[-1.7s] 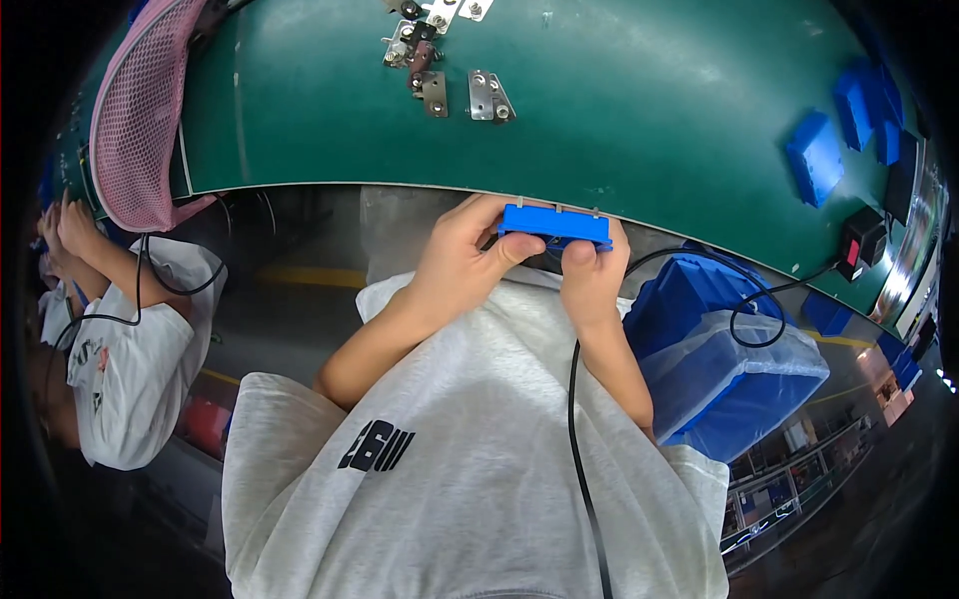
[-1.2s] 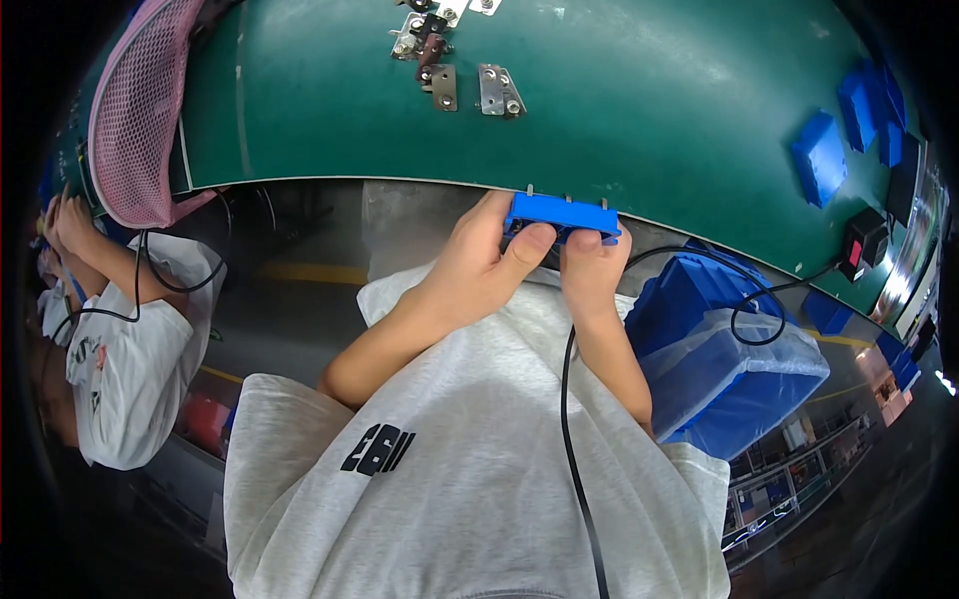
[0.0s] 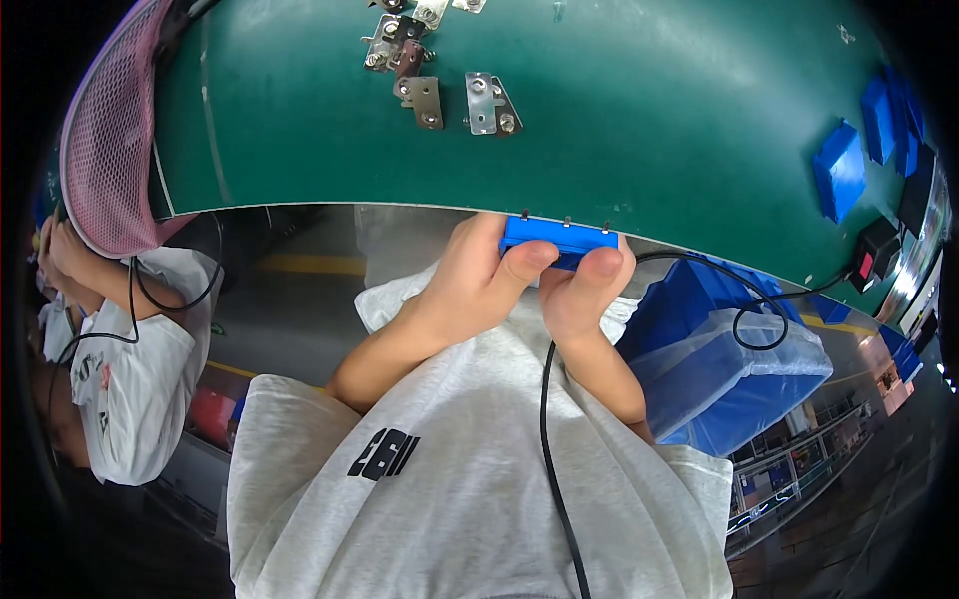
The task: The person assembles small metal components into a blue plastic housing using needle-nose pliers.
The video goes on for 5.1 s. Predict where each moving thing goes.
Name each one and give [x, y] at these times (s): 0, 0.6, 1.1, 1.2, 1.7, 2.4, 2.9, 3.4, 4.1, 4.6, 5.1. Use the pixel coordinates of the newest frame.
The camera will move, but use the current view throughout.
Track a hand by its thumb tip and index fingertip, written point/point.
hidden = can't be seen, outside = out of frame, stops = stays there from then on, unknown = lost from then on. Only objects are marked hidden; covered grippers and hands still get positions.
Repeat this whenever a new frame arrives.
blue plastic battery housing: [560, 241] [558, 245] [559, 241] [558, 240] [558, 255] [557, 247] [562, 255] [567, 267] [555, 256] stops
left hand: [557, 258]/[547, 202] [556, 258]/[548, 196] [549, 256]/[563, 209] [544, 241]/[558, 195] [548, 220]/[551, 197] [536, 240]/[558, 204] [543, 250]/[553, 208] [548, 251]/[562, 225] [535, 237]/[552, 209] [532, 224]/[556, 224] [539, 235]/[560, 222]
right hand: [613, 262]/[568, 204] [596, 267]/[569, 204] [605, 263]/[572, 196] [609, 257]/[571, 193] [622, 231]/[568, 211] [587, 240]/[551, 209] [602, 247]/[550, 232] [609, 240]/[558, 240] [602, 230]/[546, 233] [592, 226]/[546, 225] [603, 232]/[547, 202]

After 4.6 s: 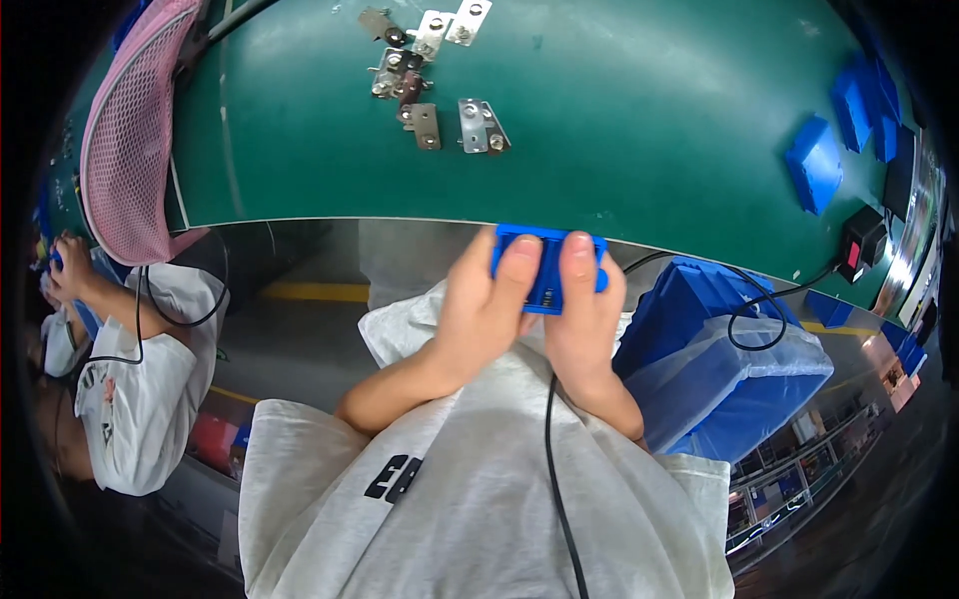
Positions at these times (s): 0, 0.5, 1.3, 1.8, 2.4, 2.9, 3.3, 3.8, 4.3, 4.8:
blue plastic battery housing: [548, 268] [550, 270] [557, 319] [546, 295] [555, 277] [555, 274] [548, 259] [553, 270] [560, 262] [553, 250]
left hand: [525, 238]/[548, 240] [532, 247]/[551, 237] [521, 343]/[560, 296] [530, 312]/[561, 295] [492, 289]/[516, 255] [526, 297]/[535, 248] [508, 215]/[548, 224] [519, 247]/[552, 242] [528, 234]/[543, 248] [514, 208]/[543, 223]
right hand: [580, 238]/[539, 241] [590, 243]/[539, 220] [593, 369]/[571, 249] [646, 284]/[590, 233] [590, 287]/[568, 237] [581, 285]/[568, 242] [616, 243]/[555, 204] [613, 260]/[551, 223] [602, 243]/[550, 213] [606, 225]/[551, 203]

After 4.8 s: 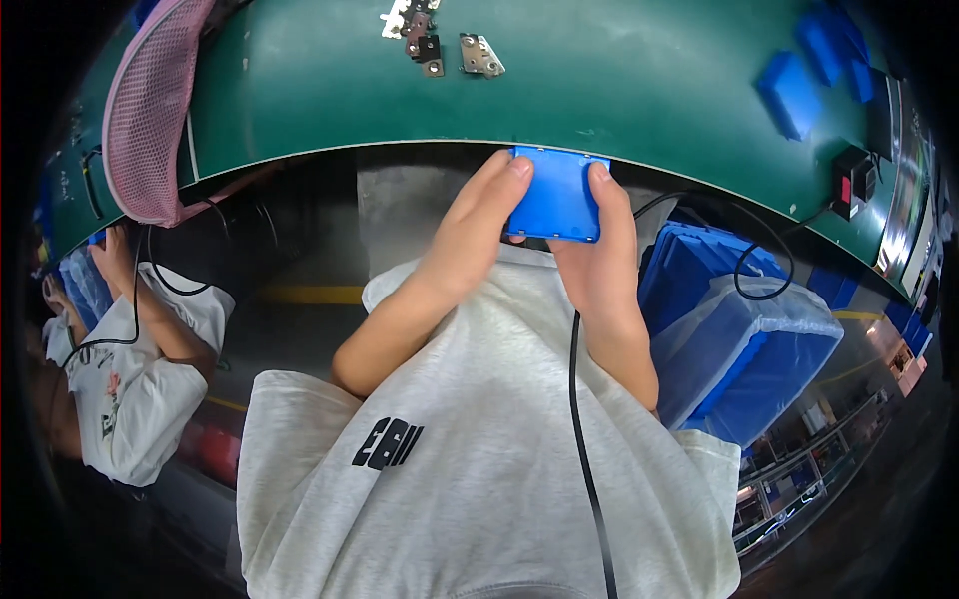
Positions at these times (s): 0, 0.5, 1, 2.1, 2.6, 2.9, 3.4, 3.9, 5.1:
blue plastic battery housing: [557, 195] [560, 203] [547, 223] [553, 234] [558, 202] [536, 222] [75, 220] hidden hidden
left hand: [519, 152]/[546, 171] [523, 182]/[541, 179] [510, 248]/[550, 244] [536, 219]/[533, 190] [520, 180]/[526, 162] [521, 190]/[535, 179] [72, 242]/[74, 224] unknown
right hand: [606, 167]/[553, 154] [620, 193]/[557, 166] [597, 215]/[562, 183] [562, 241]/[551, 216] [567, 178]/[549, 178] [602, 200]/[548, 180] [565, 168]/[544, 158] [579, 193]/[560, 181] outside

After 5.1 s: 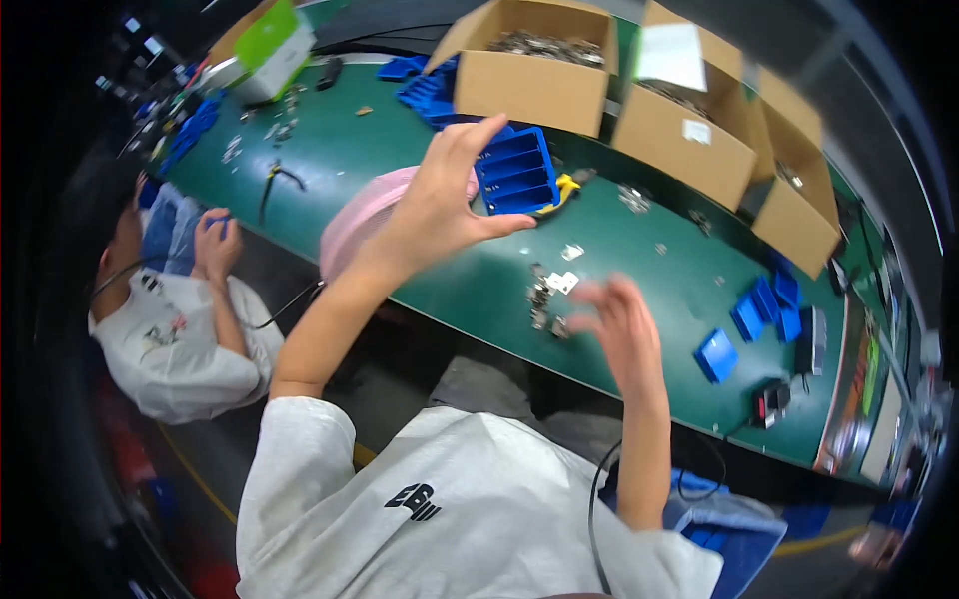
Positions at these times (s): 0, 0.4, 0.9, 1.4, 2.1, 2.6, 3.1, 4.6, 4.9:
blue plastic battery housing: [515, 172] [643, 239] [631, 239] [631, 240] [635, 240] [626, 256] [597, 268] stops
metal spring contact plate: [539, 273] [537, 271] [535, 269] [600, 231] [609, 216] [598, 206] [615, 242] stops
left hand: [520, 219]/[506, 115] [606, 228]/[601, 175] [517, 271]/[526, 258] [579, 221]/[588, 216] [601, 221]/[615, 225] [592, 207]/[597, 201] [602, 240]/[613, 234] stops
right hand: [638, 313]/[605, 282] [660, 230]/[635, 220] [640, 228]/[622, 235] [646, 233]/[614, 229] [646, 229]/[613, 227] [627, 242]/[618, 248] [601, 257]/[592, 261] [599, 254]/[583, 261] [595, 256]/[579, 257]

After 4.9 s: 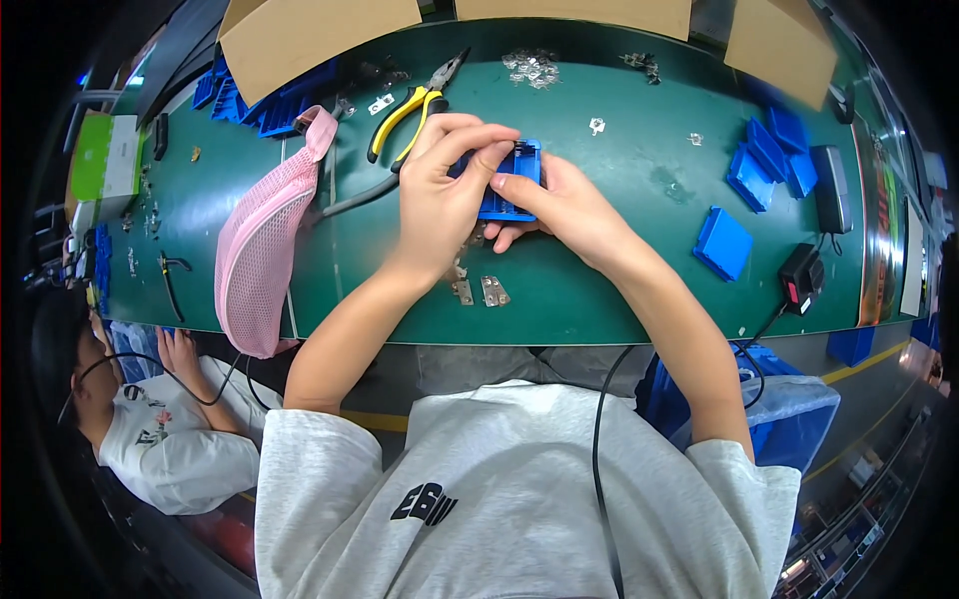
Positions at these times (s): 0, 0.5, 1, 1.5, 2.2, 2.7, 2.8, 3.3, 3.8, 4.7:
blue plastic battery housing: [505, 181] [501, 179] [501, 177] [520, 188] [533, 168] [519, 186] [519, 195] [549, 136] [554, 125] [525, 152]
metal spring contact plate: [468, 182] [468, 182] [468, 182] [468, 182] [468, 182] [468, 182] [468, 182] [468, 182] [486, 177] [462, 119]
left hand: [507, 148]/[510, 135] [495, 147]/[499, 134] [493, 150]/[502, 134] [515, 159]/[519, 141] [438, 113]/[459, 108] [533, 201]/[510, 159] [537, 212]/[514, 170] [439, 147]/[444, 142] [470, 190]/[476, 178] [452, 124]/[457, 107]
right hand: [497, 178]/[482, 182] [494, 188]/[483, 173] [494, 187]/[483, 171] [531, 144]/[507, 165] [540, 122]/[521, 140] [517, 205]/[529, 166] [518, 213]/[531, 173] [606, 91]/[536, 127] [609, 93]/[546, 118] [536, 128]/[518, 142]

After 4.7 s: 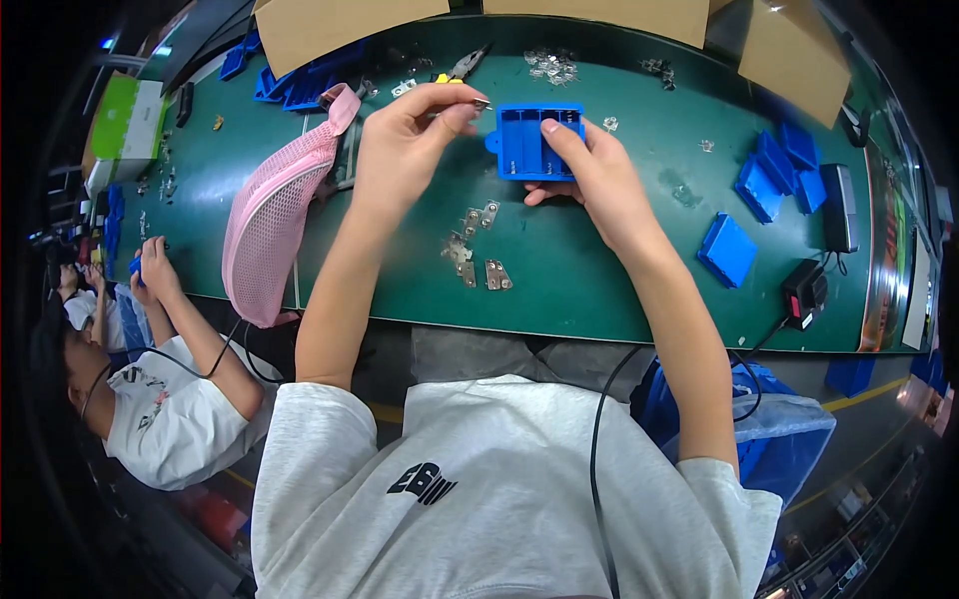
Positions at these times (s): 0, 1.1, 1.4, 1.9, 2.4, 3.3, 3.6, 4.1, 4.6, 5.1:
blue plastic battery housing: [539, 142] [523, 152] [522, 149] [522, 152] [550, 158] [552, 160] [544, 144] [554, 132] [551, 323] [580, 304]
metal spring contact plate: [481, 105] [498, 116] [506, 118] [508, 124] hidden hidden hidden hidden hidden hidden
left hand: [470, 109]/[477, 94] [485, 124]/[497, 104] [488, 123]/[500, 107] [497, 115]/[503, 110] [525, 149]/[529, 133] [522, 143]/[522, 135] [513, 119]/[514, 117] [513, 141]/[514, 106] [514, 331]/[529, 335] [558, 358]/[536, 317]
right hand: [551, 119]/[533, 133] [534, 132]/[522, 144] [532, 134]/[518, 142] [528, 139]/[519, 135] [524, 156]/[545, 137] [533, 152]/[556, 133] [531, 134]/[537, 125] [542, 171]/[588, 79] [610, 308]/[585, 262] [604, 298]/[576, 263]

